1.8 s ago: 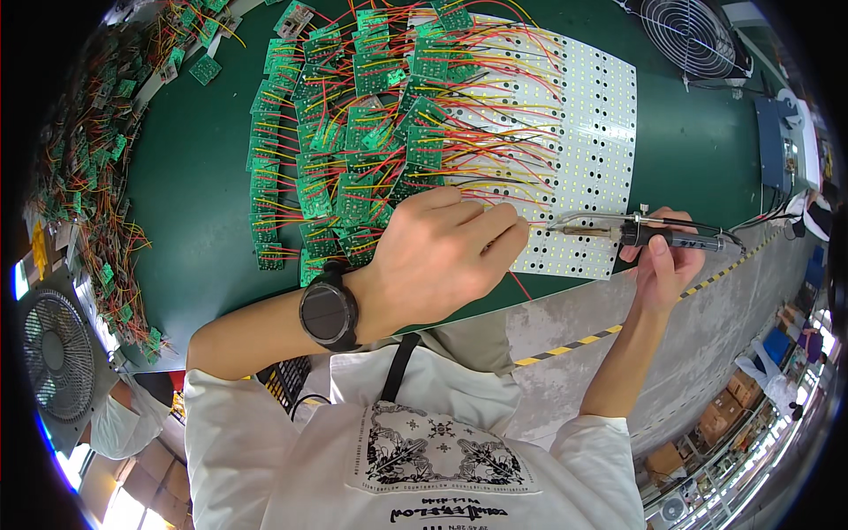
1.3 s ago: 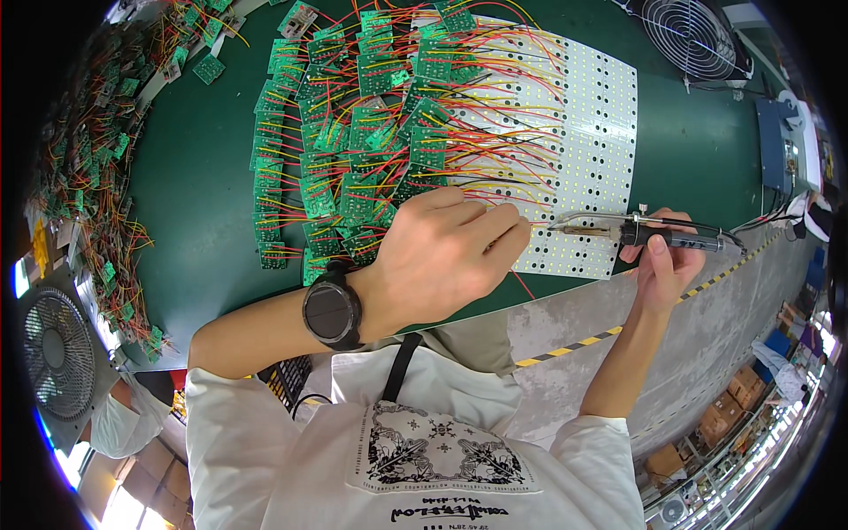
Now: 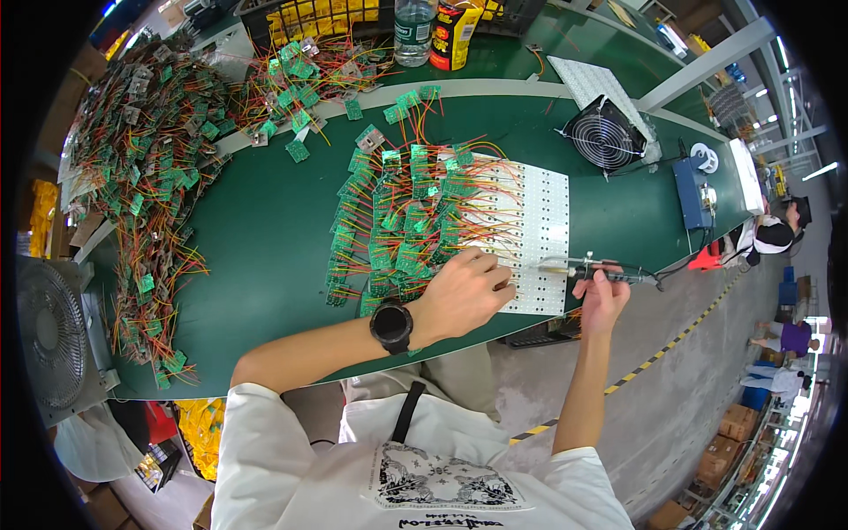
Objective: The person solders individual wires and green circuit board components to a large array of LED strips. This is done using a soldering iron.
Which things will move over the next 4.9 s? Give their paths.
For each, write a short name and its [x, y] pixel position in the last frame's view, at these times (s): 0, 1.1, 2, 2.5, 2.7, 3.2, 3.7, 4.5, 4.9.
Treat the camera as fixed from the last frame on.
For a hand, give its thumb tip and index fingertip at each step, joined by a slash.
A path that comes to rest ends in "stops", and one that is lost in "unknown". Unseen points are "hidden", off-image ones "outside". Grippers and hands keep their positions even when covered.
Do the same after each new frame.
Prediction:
soldering iron: [592, 272] [583, 283] [589, 261] [563, 244] [560, 212] [575, 199] [581, 201] [581, 211] [579, 217]
white LED strip panel: [517, 236] [517, 236] [517, 236] [517, 236] [498, 218] [504, 203] stops
left hand: [497, 300]/[505, 290] [493, 299]/[495, 290] [499, 300]/[501, 289] [413, 338]/[432, 307] [409, 308]/[422, 283] [175, 365]/[172, 374] [174, 370]/[173, 370] [488, 265]/[492, 258] [489, 261]/[490, 255]
right hand: [599, 273]/[599, 261] [587, 283]/[589, 271] [605, 261]/[598, 256] [575, 245]/[569, 238] [574, 212]/[569, 207] [596, 202]/[588, 197] [596, 204]/[588, 199] [596, 210]/[588, 205] [596, 212]/[587, 207]

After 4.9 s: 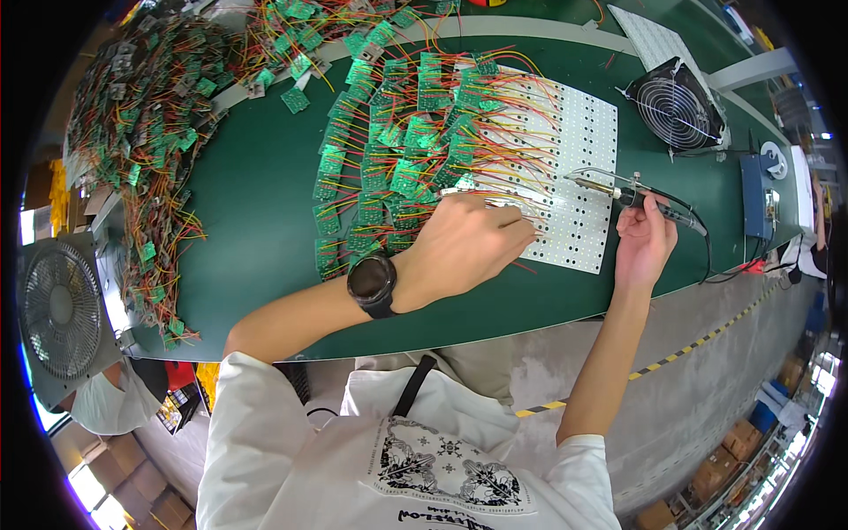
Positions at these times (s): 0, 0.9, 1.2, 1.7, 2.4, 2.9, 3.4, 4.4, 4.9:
soldering iron: [633, 199] [624, 244] [621, 243] [623, 244] [632, 239] [633, 238] [624, 251] [619, 252] [620, 245]
left hand: [517, 240]/[520, 232] [510, 238]/[511, 234] [511, 237]/[511, 235] [511, 240]/[512, 234] [522, 251]/[524, 240] [516, 252]/[533, 243] [511, 249]/[519, 242] [508, 249]/[518, 240] [507, 246]/[512, 237]
right hand: [655, 197]/[644, 188] [635, 243]/[634, 228] [633, 242]/[631, 229] [635, 244]/[634, 229] [645, 237]/[640, 221] [648, 236]/[643, 222] [636, 249]/[636, 233] [631, 251]/[629, 240] [635, 243]/[633, 226]

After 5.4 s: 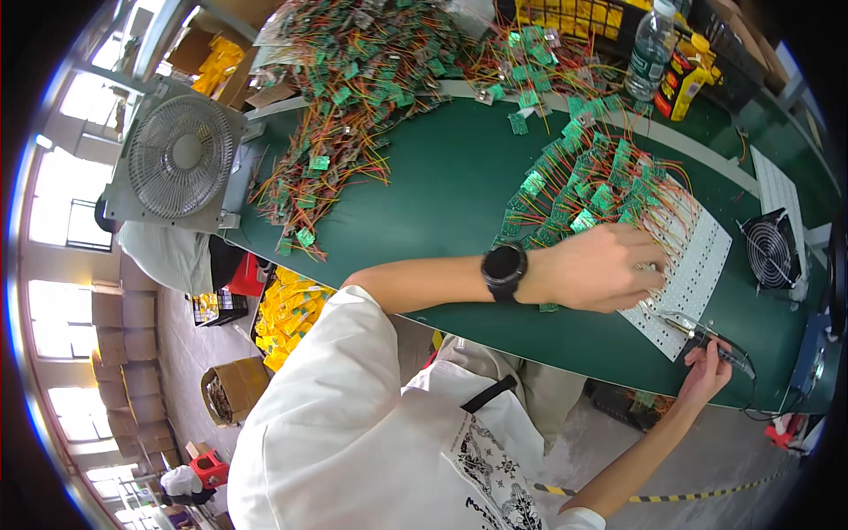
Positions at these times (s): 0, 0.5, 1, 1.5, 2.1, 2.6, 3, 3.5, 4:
green circuit board with wires: [305, 237] [305, 237] [325, 238] [356, 251] [520, 277] [593, 316] [594, 323] hidden hidden
left hand: [642, 299]/[653, 284] [309, 234]/[298, 235] [324, 240]/[321, 233] [348, 245]/[348, 236] [507, 252]/[510, 248] [611, 296]/[613, 293] [621, 302]/[623, 298] [637, 325]/[641, 320] [618, 328]/[633, 322]

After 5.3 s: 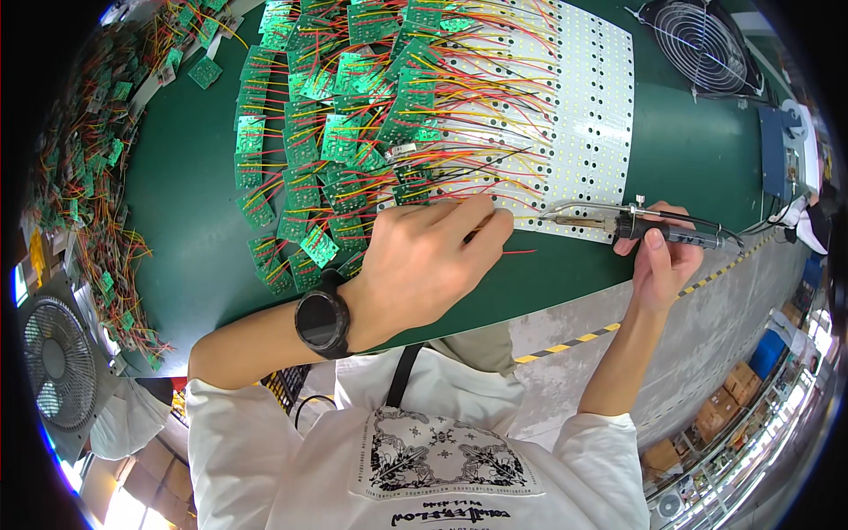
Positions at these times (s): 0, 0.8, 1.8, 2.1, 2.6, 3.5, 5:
soldering iron: [636, 228] [641, 228] [652, 220] [646, 224] [637, 229] [633, 229] [692, 187]
white LED strip panel: [533, 113] [533, 113] [533, 113] [533, 113] [533, 113] [533, 113] [529, 130]
right hand: [650, 234]/[652, 209] [655, 232]/[656, 207] [666, 223]/[664, 201] [663, 226]/[660, 203] [652, 232]/[653, 209] [647, 234]/[649, 212] [710, 202]/[693, 193]

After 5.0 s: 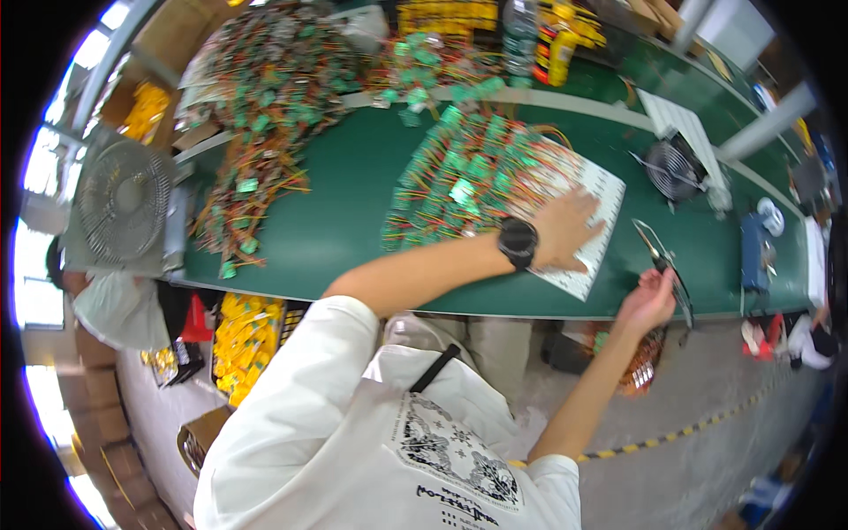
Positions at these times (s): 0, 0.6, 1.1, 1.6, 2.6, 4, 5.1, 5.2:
soldering iron: [661, 264] [656, 262] [657, 261] [658, 262] [659, 276] [651, 224] [643, 222] [643, 222]
white LED strip panel: [563, 219] [545, 241] stops
green circuit board with wires: [248, 245] [248, 245] [250, 244] [252, 258] [559, 174] hidden hidden hidden
left hand: [583, 269]/[603, 221] [513, 252]/[516, 226] [249, 244]/[240, 246] [265, 249]/[263, 241] [569, 157]/[565, 157] [569, 183]/[571, 181] stops
right hand: [673, 272]/[663, 269] [669, 270]/[659, 268] [668, 270]/[656, 268] [670, 272]/[658, 271] [671, 281]/[670, 273] [662, 225]/[660, 220] [650, 222]/[649, 217] [651, 222]/[650, 217]

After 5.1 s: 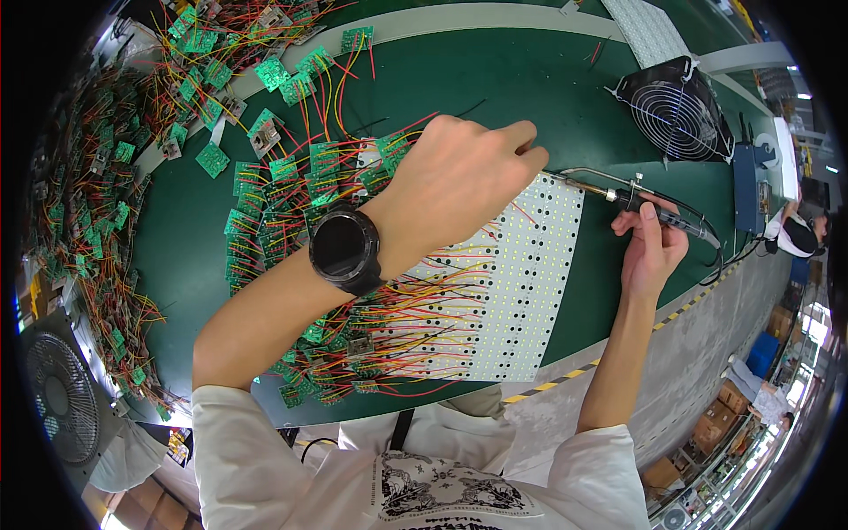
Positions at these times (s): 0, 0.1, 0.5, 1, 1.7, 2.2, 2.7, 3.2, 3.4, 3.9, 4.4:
left hand: [506, 170]/[504, 163] [507, 171]/[508, 165] [508, 172]/[509, 164] [510, 170]/[511, 162] [538, 212]/[519, 196] [519, 192]/[518, 183] [507, 183]/[510, 176] stops

